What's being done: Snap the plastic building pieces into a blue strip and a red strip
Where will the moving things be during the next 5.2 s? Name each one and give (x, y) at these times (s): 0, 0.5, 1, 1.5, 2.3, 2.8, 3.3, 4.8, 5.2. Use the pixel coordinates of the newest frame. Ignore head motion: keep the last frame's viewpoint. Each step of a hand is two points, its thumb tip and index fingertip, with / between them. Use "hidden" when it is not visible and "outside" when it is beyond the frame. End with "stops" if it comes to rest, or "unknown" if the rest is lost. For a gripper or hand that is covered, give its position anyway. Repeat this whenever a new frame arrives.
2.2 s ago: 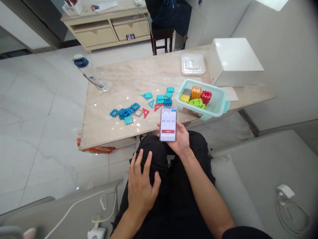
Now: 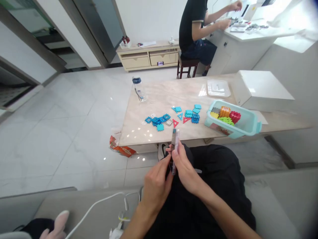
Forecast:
pink smartphone: (175, 150) (135, 137) (132, 131) stops
stack of teal square building tiles: (189, 114) (189, 114) (189, 114) (189, 114) (189, 114) (189, 114) (186, 114) (182, 116) (183, 116)
left hand: (170, 169)/(172, 157) (137, 141)/(137, 141) (132, 135)/(125, 135) (159, 163)/(157, 152) (167, 190)/(165, 176) (192, 123)/(188, 120) (177, 125)/(174, 124) (198, 132)/(193, 129) (186, 137)/(183, 135)
right hand: (174, 153)/(172, 140) (158, 158)/(156, 143) (166, 157)/(160, 145) (167, 155)/(161, 148) (196, 160)/(192, 144) (188, 111)/(186, 108) (186, 117)/(186, 114) (183, 119)/(184, 114) (183, 121)/(185, 115)

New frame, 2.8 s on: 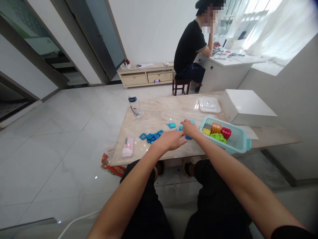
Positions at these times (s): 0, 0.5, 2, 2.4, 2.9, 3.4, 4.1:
stack of teal square building tiles: (181, 128) (182, 130) (178, 132) (178, 132) (178, 132) (178, 132) (173, 125)
left hand: (185, 141)/(182, 138) (172, 142)/(169, 141) (192, 150)/(188, 147) (181, 155)/(179, 152) (172, 148)/(170, 146) (173, 149)/(171, 146) (171, 130)/(169, 128)
right hand: (183, 127)/(181, 125) (182, 133)/(181, 130) (178, 135)/(180, 130) (179, 137)/(180, 131) (178, 137)/(180, 132) (179, 138)/(179, 130) (169, 127)/(172, 126)

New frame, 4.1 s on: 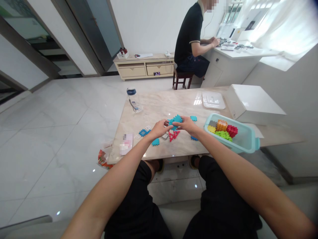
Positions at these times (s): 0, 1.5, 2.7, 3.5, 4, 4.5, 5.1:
left hand: (173, 127)/(171, 124) (174, 118)/(176, 124) (174, 118)/(176, 124) stops
right hand: (172, 124)/(175, 123) (168, 128)/(168, 119) (170, 128)/(169, 121) (170, 126)/(171, 115) stops

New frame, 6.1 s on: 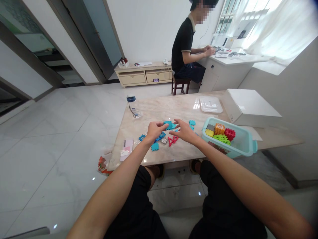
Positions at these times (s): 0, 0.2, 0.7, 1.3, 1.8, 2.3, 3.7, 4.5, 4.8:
stack of teal square building tiles: (169, 125) (170, 126) (172, 129) (171, 129) (173, 128) (173, 126) (183, 123) (224, 123) (236, 132)
left hand: (171, 125)/(168, 127) (172, 125)/(169, 128) (173, 128)/(171, 131) (173, 129)/(167, 135) (175, 124)/(175, 131) (175, 122)/(177, 128) (187, 123)/(182, 124) (225, 124)/(219, 125) (209, 121)/(208, 117)
right hand: (170, 132)/(172, 120) (171, 132)/(172, 121) (170, 135)/(169, 126) (172, 136)/(169, 127) (172, 133)/(171, 125) (171, 132)/(170, 122) (182, 128)/(181, 118) (230, 123)/(224, 121) (238, 131)/(239, 130)

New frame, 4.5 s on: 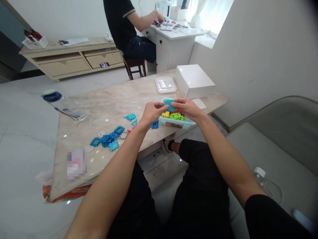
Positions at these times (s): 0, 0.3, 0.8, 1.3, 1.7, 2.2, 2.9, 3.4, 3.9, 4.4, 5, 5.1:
stack of teal square building tiles: (169, 105) (184, 110) (185, 114) (185, 119) stops
small stack of teal square building tiles: hidden hidden hidden (147, 117) (150, 114) (146, 116) (148, 111) (144, 118) (133, 114) (129, 117) (112, 117) (118, 120)
left hand: (169, 106)/(167, 108) (157, 106)/(156, 102) (147, 111)/(147, 109) (125, 113)/(127, 111) (126, 126)/(129, 126) (129, 127)/(132, 128) (117, 140)/(120, 141) (118, 141)/(117, 144) (126, 146)/(124, 144) (123, 146)/(122, 144) (119, 131)/(109, 118) (124, 129)/(115, 115)
right hand: (172, 104)/(170, 103) (186, 109)/(187, 107) (190, 109)/(190, 108) (150, 111)/(150, 108) (146, 118)/(149, 114) (145, 117)/(147, 112) (147, 112)/(150, 110) (144, 120)/(144, 114) (131, 117)/(133, 112) (128, 120)/(130, 118) (113, 117)/(115, 113) (117, 118)/(117, 116)

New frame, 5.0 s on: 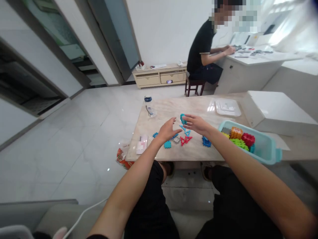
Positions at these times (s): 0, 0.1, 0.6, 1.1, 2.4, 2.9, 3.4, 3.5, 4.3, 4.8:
small stack of teal square building tiles: (183, 119) (189, 123) (201, 127) (203, 129) (203, 127) (201, 126) (199, 127) (199, 126) (200, 123) (241, 107)
left hand: (183, 131)/(178, 119) (189, 131)/(185, 118) (205, 133)/(203, 124) (204, 136)/(205, 125) (205, 135)/(205, 123) (205, 135)/(204, 122) (203, 134)/(202, 121) (203, 133)/(201, 121) (206, 130)/(200, 119) (226, 125)/(219, 108)
right hand: (184, 119)/(184, 117) (189, 121)/(187, 120) (206, 126)/(202, 123) (202, 127)/(197, 131) (205, 126)/(198, 128) (202, 126)/(197, 129) (198, 123)/(193, 128) (197, 122)/(192, 127) (205, 122)/(197, 125) (246, 106)/(237, 108)

